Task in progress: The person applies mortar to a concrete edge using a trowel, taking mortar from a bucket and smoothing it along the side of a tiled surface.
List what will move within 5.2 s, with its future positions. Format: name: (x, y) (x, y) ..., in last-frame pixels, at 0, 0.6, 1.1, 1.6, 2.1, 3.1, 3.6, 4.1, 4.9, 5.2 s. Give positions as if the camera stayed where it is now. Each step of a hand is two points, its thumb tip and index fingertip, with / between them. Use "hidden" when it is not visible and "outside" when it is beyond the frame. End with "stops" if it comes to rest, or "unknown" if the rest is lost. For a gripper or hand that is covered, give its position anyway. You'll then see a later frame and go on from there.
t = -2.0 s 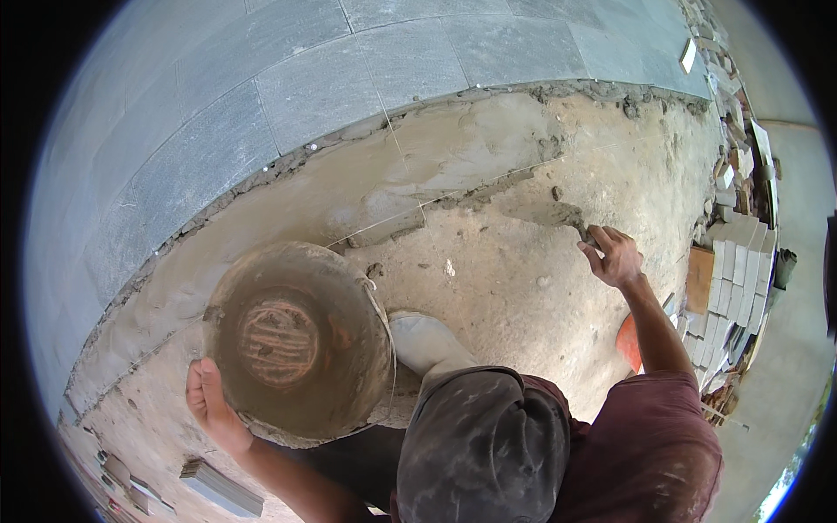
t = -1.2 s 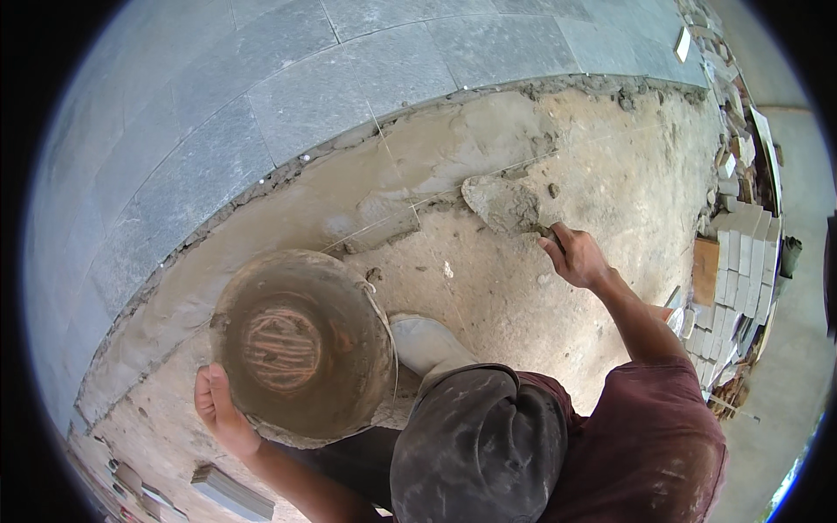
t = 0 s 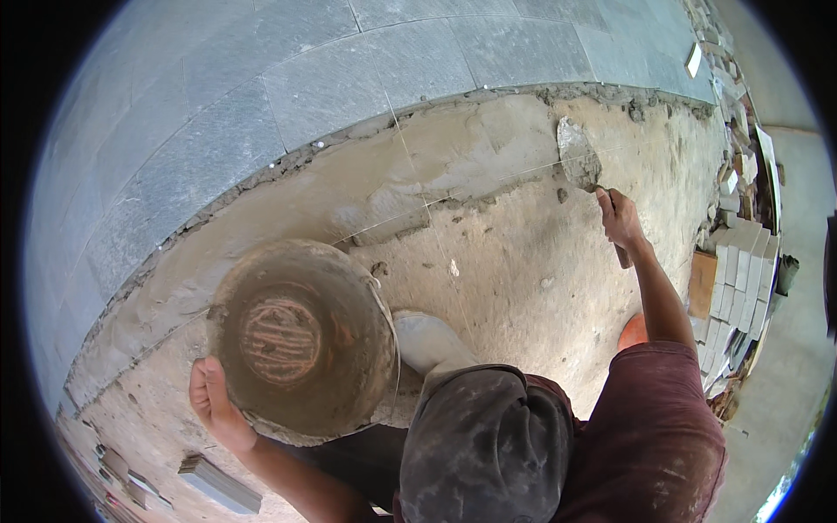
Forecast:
wooden-handled trowel: (586, 170) (588, 167) (504, 166) (480, 173) (551, 192) (509, 150) (550, 172) (579, 164) (595, 166) (508, 190)
right hand: (595, 189)/(603, 206) (598, 182)/(605, 206) (535, 194)/(553, 206) (515, 196)/(535, 207) (568, 218)/(580, 233) (531, 179)/(549, 192) (571, 199)/(584, 215) (590, 183)/(599, 203) (602, 181)/(607, 203) (538, 217)/(556, 228)

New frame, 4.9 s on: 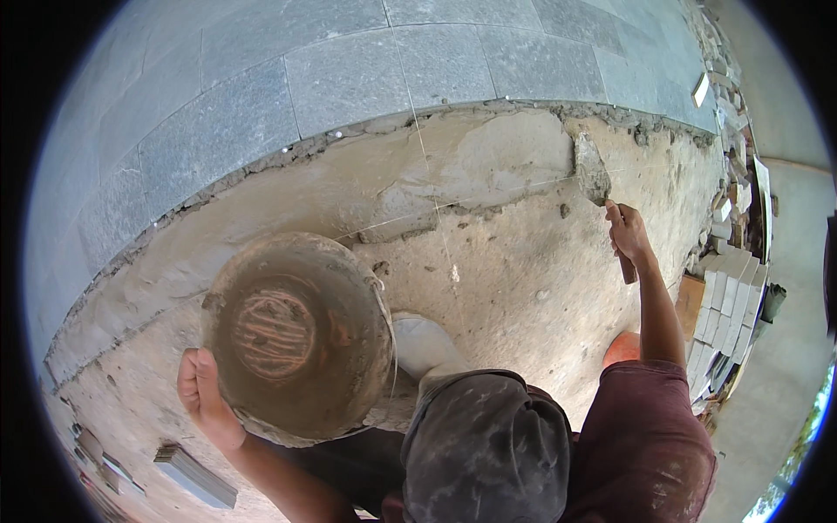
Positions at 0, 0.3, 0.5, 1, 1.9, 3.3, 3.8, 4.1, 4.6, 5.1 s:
mortar-coated bucket: (297, 337) (297, 339) (298, 338) (297, 342) (294, 350) (295, 348) (292, 351) (290, 361) (223, 443) outside
wooden-handled trowel: (598, 184) (512, 201) (558, 197) (562, 250) (502, 253) (436, 179) (552, 238) (494, 261) (333, 277) (253, 422)
left hand: (195, 352)/(212, 379) (196, 350)/(212, 378) (199, 355)/(215, 382) (200, 365)/(216, 390) (205, 384)/(224, 406) (204, 378)/(222, 402) (203, 382)/(222, 403) (208, 401)/(227, 417) (217, 492)/(241, 506) outside
right hand: (604, 200)/(605, 221) (539, 230)/(555, 242) (572, 224)/(582, 238) (574, 267)/(563, 287) (531, 284)/(538, 284) (473, 210)/(490, 211) (563, 266)/(567, 285) (515, 306)/(525, 297) (387, 293)/(378, 269) (353, 397)/(362, 351)

